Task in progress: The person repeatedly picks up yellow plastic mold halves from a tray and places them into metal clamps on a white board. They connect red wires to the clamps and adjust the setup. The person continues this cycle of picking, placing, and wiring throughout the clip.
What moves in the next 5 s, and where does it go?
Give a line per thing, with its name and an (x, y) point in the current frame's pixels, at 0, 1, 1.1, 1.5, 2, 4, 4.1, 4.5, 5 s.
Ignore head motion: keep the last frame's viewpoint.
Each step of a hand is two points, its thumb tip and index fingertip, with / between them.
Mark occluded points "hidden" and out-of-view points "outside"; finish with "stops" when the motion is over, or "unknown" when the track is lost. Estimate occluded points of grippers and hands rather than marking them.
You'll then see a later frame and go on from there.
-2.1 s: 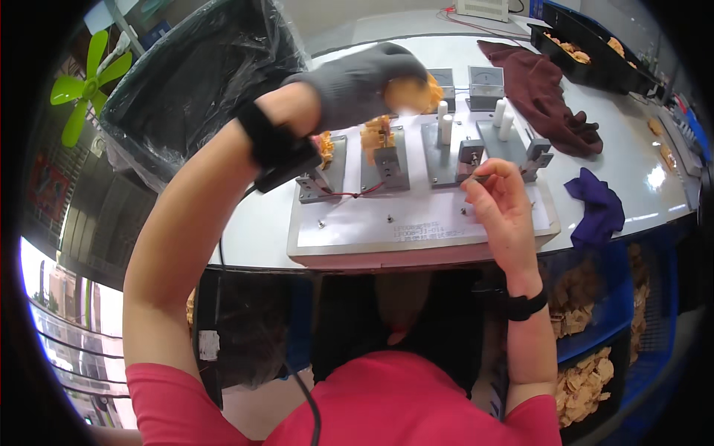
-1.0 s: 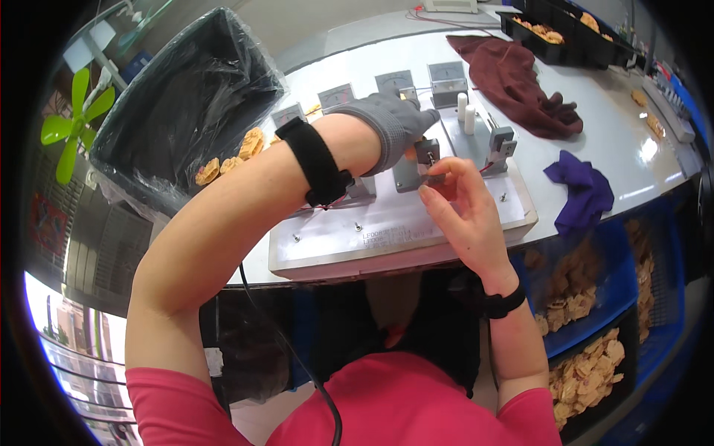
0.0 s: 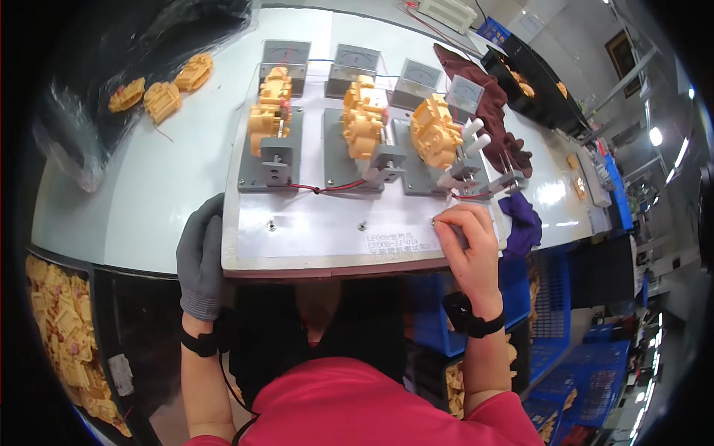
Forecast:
left hand: (212, 221)/(219, 197) (192, 215)/(193, 182) (190, 213)/(192, 181) (191, 216)/(193, 183) (194, 213)/(203, 188) (210, 219)/(218, 190) stops
right hand: (439, 227)/(442, 221) (425, 223)/(433, 220) (425, 223)/(433, 220) (426, 223)/(435, 220) (431, 224)/(437, 219) (441, 223)/(444, 218) stops

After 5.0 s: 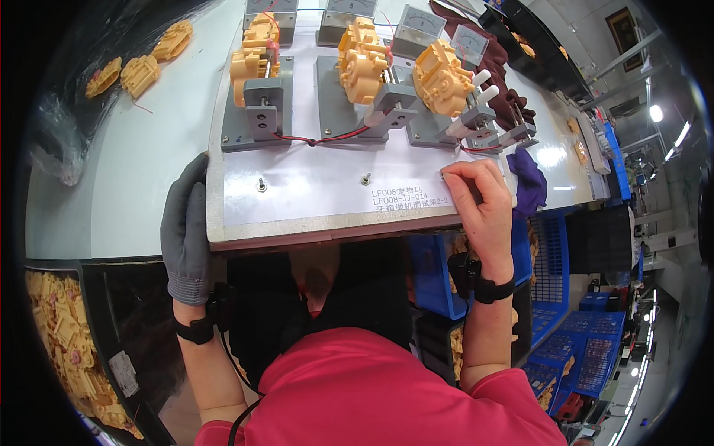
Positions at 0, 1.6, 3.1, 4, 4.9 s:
left hand: (193, 190)/(201, 158) (196, 189)/(203, 158) (207, 194)/(210, 161) (208, 193)/(211, 160) (206, 198)/(207, 171)
right hand: (450, 178)/(452, 173) (450, 178)/(452, 173) (452, 176)/(453, 172) (372, 182)/(375, 172) (374, 185)/(382, 172)

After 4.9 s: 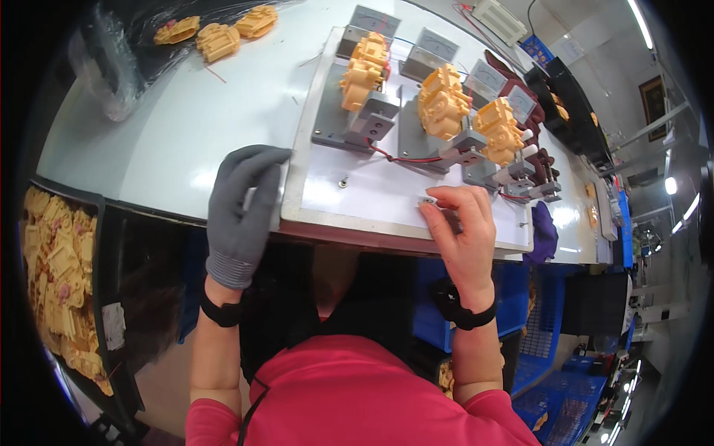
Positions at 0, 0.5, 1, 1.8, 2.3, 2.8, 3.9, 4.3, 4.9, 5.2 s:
left hand: (277, 177)/(285, 153) (340, 186)/(338, 174) (335, 189)/(335, 176) (336, 190)/(334, 181) (330, 188)/(328, 174) (328, 188)/(326, 174) (335, 188)/(331, 173) (333, 189)/(328, 177) (331, 190)/(328, 178) (338, 189)/(334, 178)
right hand: (425, 207)/(435, 198) (423, 206)/(433, 200) (423, 206)/(433, 200) (422, 207)/(431, 199) (419, 205)/(429, 199) (483, 215)/(487, 209) (430, 201)/(435, 193) (434, 203)/(439, 199) stops

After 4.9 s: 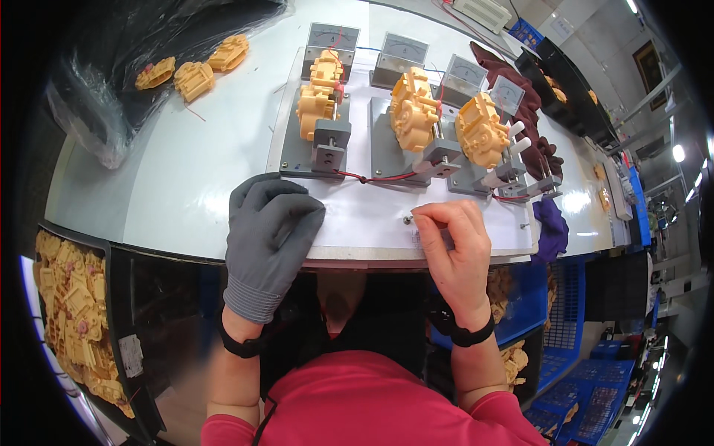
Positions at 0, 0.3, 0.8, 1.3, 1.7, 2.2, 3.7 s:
left hand: (310, 219)/(307, 207) (316, 217)/(311, 207) (314, 211)/(309, 205) (315, 215)/(310, 205) (311, 224)/(308, 210) (280, 246)/(282, 230) (296, 246)/(297, 228)
right hand: (418, 221)/(422, 217) (417, 222)/(422, 217) (418, 225)/(419, 214) (421, 227)/(422, 214) (416, 232)/(417, 219) (402, 242)/(406, 225) (405, 240)/(410, 224)

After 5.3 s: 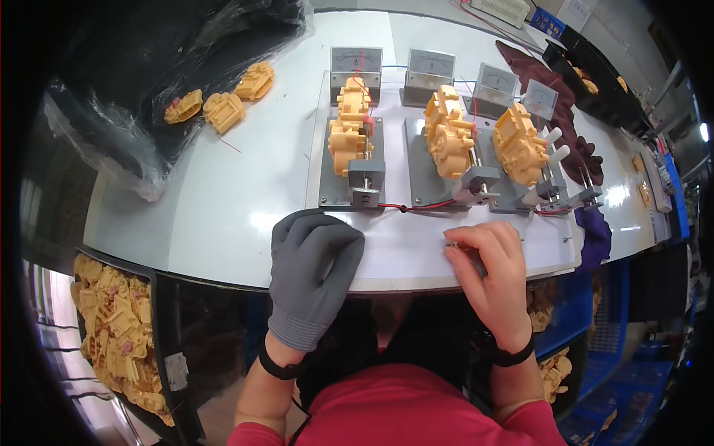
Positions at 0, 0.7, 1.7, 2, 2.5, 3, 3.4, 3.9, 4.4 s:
yellow plastic gearbox: (350, 126) (350, 126) (522, 352) (551, 375) hidden hidden hidden hidden hidden
left hand: (353, 247)/(350, 232) (340, 105)/(336, 88) (462, 409)/(472, 313) (304, 289)/(313, 230) (344, 257)/(336, 215) (344, 269)/(336, 230) (336, 267)/(325, 227) (338, 267)/(328, 228) (349, 265)/(337, 228)
right hand: (452, 252)/(456, 238) (357, 240)/(377, 177) (530, 360)/(526, 354) (537, 366)/(539, 363) (457, 255)/(462, 247) (452, 252)/(453, 243) (444, 251)/(448, 240) (446, 251)/(452, 244) (449, 252)/(453, 245)

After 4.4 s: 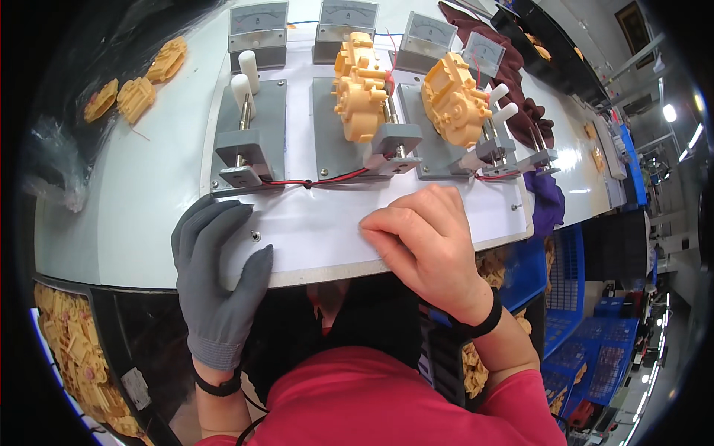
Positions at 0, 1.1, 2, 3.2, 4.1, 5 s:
yellow plastic gearbox: (359, 87) (359, 87) (359, 87) (337, 88) (503, 340) hidden
left hand: (260, 257)/(241, 216) (256, 252)/(240, 211) (234, 240)/(217, 198) (393, 83)/(358, 59) (173, 273)/(153, 184) (215, 267)/(221, 243)

